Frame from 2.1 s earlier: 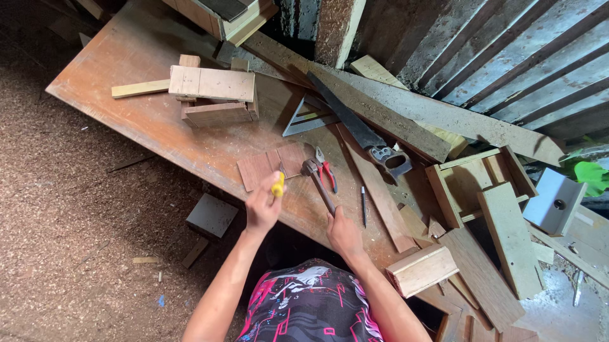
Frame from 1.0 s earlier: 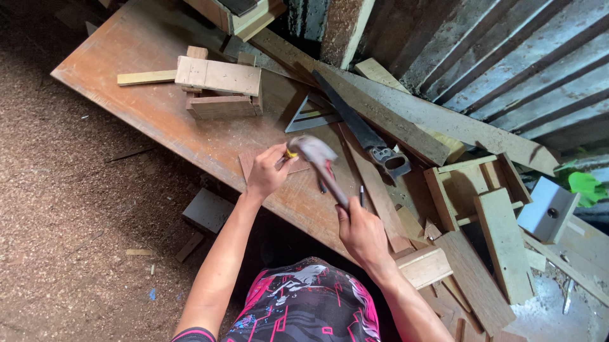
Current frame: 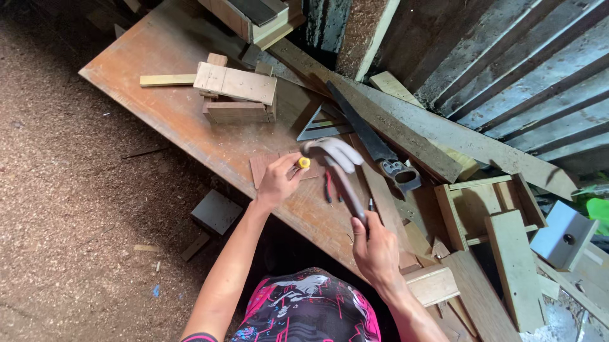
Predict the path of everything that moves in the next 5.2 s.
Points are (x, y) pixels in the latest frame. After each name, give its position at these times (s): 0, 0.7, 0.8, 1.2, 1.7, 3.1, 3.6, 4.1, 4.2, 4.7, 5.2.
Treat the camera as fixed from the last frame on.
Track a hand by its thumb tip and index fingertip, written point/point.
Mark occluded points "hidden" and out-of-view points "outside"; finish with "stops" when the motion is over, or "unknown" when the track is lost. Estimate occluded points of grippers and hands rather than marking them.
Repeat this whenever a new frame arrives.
claw hammer: (340, 173) (329, 179) (343, 176) (382, 173) (369, 173) (334, 182) (329, 181) (332, 180) (331, 180) (331, 179) (341, 170)
yellow-handled chisel: (301, 165) (295, 169) (302, 165) (302, 163) (302, 164) (303, 160) (305, 183) (303, 217) (305, 213) (291, 165) (296, 169)
left hand: (305, 168)/(301, 153) (307, 169)/(307, 155) (308, 169)/(306, 153) (308, 169)/(306, 154) (309, 169)/(304, 155) (302, 168)/(304, 151) (296, 188)/(307, 175) (296, 232)/(308, 223) (297, 227)/(310, 216) (295, 170)/(298, 158) (298, 174)/(302, 159)
right hand: (356, 219)/(360, 218) (352, 224)/(359, 224) (357, 220)/(363, 221) (362, 213)/(369, 216) (369, 220)/(372, 219) (346, 228)/(353, 232) (334, 211)/(341, 214) (337, 210)/(343, 214) (337, 208)/(343, 213) (341, 204)/(347, 211) (350, 210)/(357, 211)

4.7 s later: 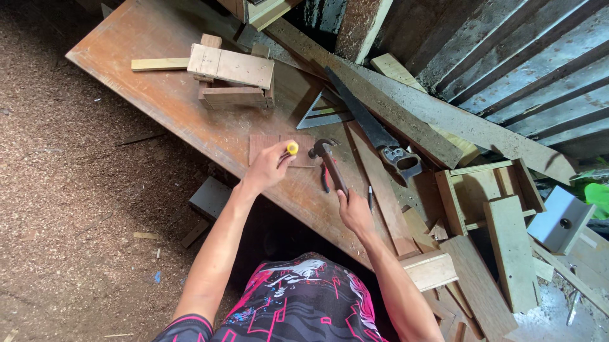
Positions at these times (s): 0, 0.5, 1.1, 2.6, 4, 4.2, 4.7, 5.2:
claw hammer: (329, 165) (340, 157) (372, 161) (393, 155) (463, 173) (352, 157) (335, 158) (328, 155)
yellow-handled chisel: (288, 152) (293, 156) (296, 151) (304, 144) (318, 136) (313, 140) (319, 170) (307, 177)
small reddish plywood piece: (281, 149) (281, 149) (281, 149) (281, 149) (281, 149) (281, 149) (281, 149) (293, 125)
left hand: (293, 158)/(295, 146) (295, 161)/(299, 146) (299, 155)/(303, 140) (307, 150)/(306, 134) (322, 145)/(321, 130) (323, 147)/(324, 134) (316, 178)/(322, 162) (305, 186)/(312, 175)
right hand: (339, 191)/(345, 197) (350, 198)/(356, 199) (363, 202)/(367, 205) (372, 189)/(372, 194) (399, 200)/(396, 201) (358, 200)/(367, 204) (341, 185)/(348, 190) (338, 181)/(347, 188)

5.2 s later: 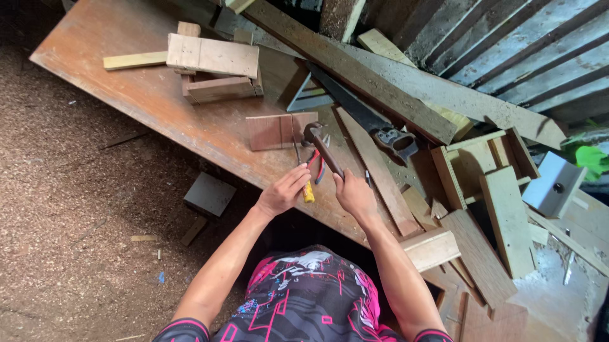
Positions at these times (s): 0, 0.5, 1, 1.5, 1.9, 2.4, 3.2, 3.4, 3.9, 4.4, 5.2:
claw hammer: (323, 149) (317, 147) (319, 147) (319, 146) (319, 146) (327, 130) (338, 142) (356, 124) (347, 150) (376, 141) (345, 146)
yellow-handled chisel: (304, 177) (301, 184) (287, 175) (292, 181) (287, 177) (293, 135) (302, 136) (309, 133) (309, 130) (312, 131) (308, 133)
small reddish plywood piece: (283, 131) (285, 141) (297, 135) stops
left hand: (302, 186)/(308, 175) (297, 192)/(305, 180) (283, 185)/(287, 169) (287, 195)/(296, 178) (282, 180)/(290, 169) (298, 138)/(296, 126) (308, 138)/(310, 125) (311, 140)/(312, 125) stops
right hand: (336, 175)/(345, 181) (329, 173)/(338, 177) (329, 173)/(338, 177) (329, 173)/(338, 177) (329, 172)/(338, 176) (341, 155)/(351, 158) (358, 178)/(371, 183) (378, 183)/(381, 184) (362, 195)/(373, 199) (366, 186)/(374, 185) (355, 191)/(365, 193)

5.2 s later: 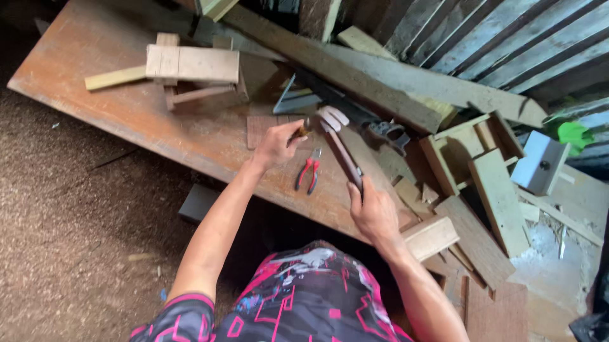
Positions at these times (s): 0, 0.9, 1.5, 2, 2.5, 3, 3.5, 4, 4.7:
claw hammer: (337, 143) (356, 175) (323, 159) (323, 155) (323, 155) (324, 154) (358, 128) (355, 146) (382, 135)
yellow-handled chisel: (300, 133) (303, 131) (312, 180) (304, 193) (290, 171) (287, 157) (309, 143) (308, 141) (309, 146)
red-handled pliers: (309, 169) (354, 153) (353, 160) stops
left hand: (304, 138)/(306, 121) (305, 138)/(304, 124) (308, 181)/(316, 172) (301, 210)/(303, 199) (290, 176)/(288, 166) (292, 164)/(289, 149) (309, 151)/(313, 139) stops
right hand: (351, 186)/(361, 188) (365, 200)/(375, 207) (335, 183)/(344, 188) (335, 183)/(344, 188) (334, 182)/(343, 187) (336, 181)/(344, 186) (366, 170)/(372, 177) (382, 190)/(390, 192) (398, 189)/(403, 193)

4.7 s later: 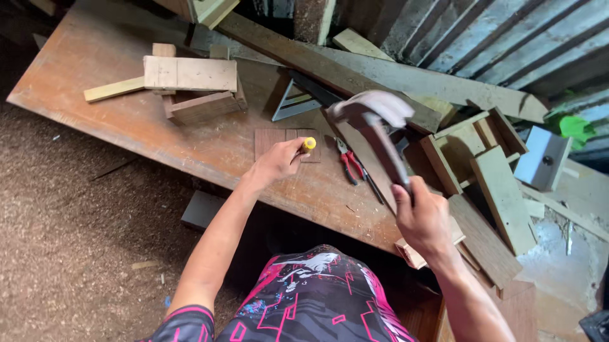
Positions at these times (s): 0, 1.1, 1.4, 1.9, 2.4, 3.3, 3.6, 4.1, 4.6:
claw hammer: (379, 133) (395, 132) (380, 123) (341, 160) (493, 120) (419, 134) (336, 149) (328, 157) (329, 157)
yellow-handled chisel: (305, 146) (307, 141) (306, 142) (303, 147) (304, 142) (302, 145) (297, 145) (307, 179) (303, 196)
left hand: (308, 152)/(310, 140) (307, 149)/(307, 139) (307, 151)/(308, 140) (307, 153)/(310, 139) (304, 152)/(305, 139) (303, 152)/(305, 141) (301, 151)/(301, 143) (305, 183)/(308, 170) (300, 209)/(308, 197)
right hand: (396, 187)/(402, 190) (384, 186)/(386, 175) (395, 186)/(401, 185) (368, 201)/(376, 198) (428, 186)/(424, 190) (385, 190)/(386, 190) (357, 194)/(365, 195) (339, 184)/(345, 181) (339, 188)/(347, 188)

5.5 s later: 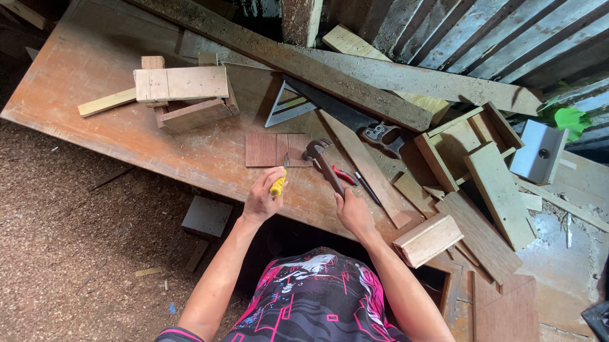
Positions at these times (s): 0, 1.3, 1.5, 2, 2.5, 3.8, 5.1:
claw hammer: (324, 165) (326, 170) (315, 155) (341, 145) (420, 111) (324, 152) (370, 132)
yellow-handled chisel: (280, 181) (283, 157) (289, 152) (289, 148) (288, 149) (285, 149) (289, 147)
left hand: (283, 182)/(282, 173) (294, 154)/(295, 151) (296, 154)/(295, 148) (296, 155)/(293, 146) stops
right hand: (337, 194)/(344, 195) (349, 196)/(362, 193) (346, 192)/(357, 190) (355, 187)/(365, 186) (399, 183)/(400, 183) (356, 193)/(366, 194) (367, 176)/(373, 180)

